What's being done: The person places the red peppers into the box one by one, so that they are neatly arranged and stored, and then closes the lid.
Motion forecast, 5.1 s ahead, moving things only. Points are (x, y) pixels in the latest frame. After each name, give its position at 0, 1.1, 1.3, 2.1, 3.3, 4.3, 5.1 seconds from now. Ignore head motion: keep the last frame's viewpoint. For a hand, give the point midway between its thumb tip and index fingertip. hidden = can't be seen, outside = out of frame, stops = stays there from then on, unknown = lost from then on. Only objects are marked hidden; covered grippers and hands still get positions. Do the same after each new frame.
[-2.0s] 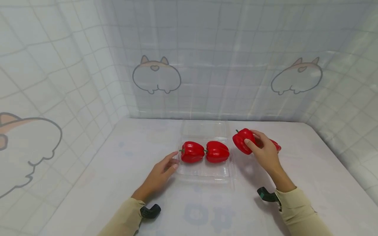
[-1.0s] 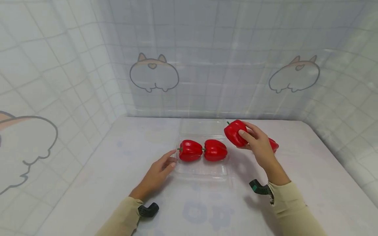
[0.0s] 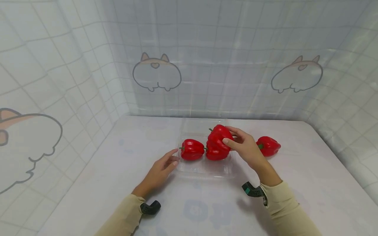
red bell pepper: (220, 138) (209, 147) (207, 149) (201, 158) (197, 162) (193, 162) (192, 162)
right hand: (220, 134) (205, 145) (203, 148) (197, 156) (190, 163) stops

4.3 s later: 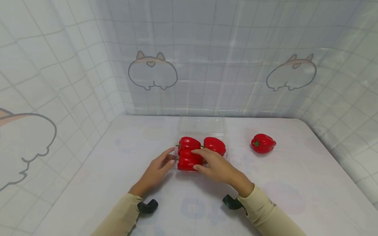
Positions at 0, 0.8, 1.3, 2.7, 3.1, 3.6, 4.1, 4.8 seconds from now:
right hand: (187, 162) (186, 163) (186, 163) (194, 158) (212, 145) (230, 140) (252, 131) (272, 129)

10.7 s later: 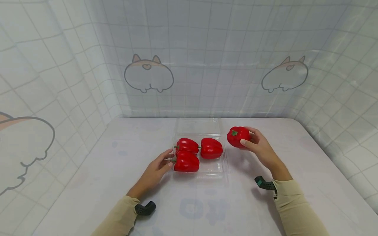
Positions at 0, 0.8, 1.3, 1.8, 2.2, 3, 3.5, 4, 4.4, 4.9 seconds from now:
red bell pepper: (239, 137) (230, 138) (223, 145) (217, 154) (216, 156) (214, 160) stops
right hand: (238, 135) (228, 138) (220, 146) (214, 152) (211, 155) (208, 159) (208, 161) (206, 162) (204, 165) (207, 164)

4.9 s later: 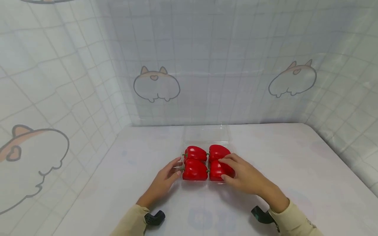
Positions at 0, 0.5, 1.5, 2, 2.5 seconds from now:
right hand: (215, 172) (216, 172) (225, 160) (233, 144) (231, 138)

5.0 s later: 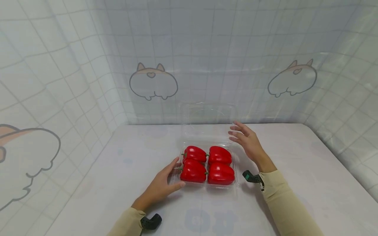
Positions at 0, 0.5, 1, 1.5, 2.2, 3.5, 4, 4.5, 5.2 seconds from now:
right hand: (229, 126) (234, 128) (231, 139) (231, 147) (228, 153) (236, 159) (236, 169) (233, 170) (234, 177)

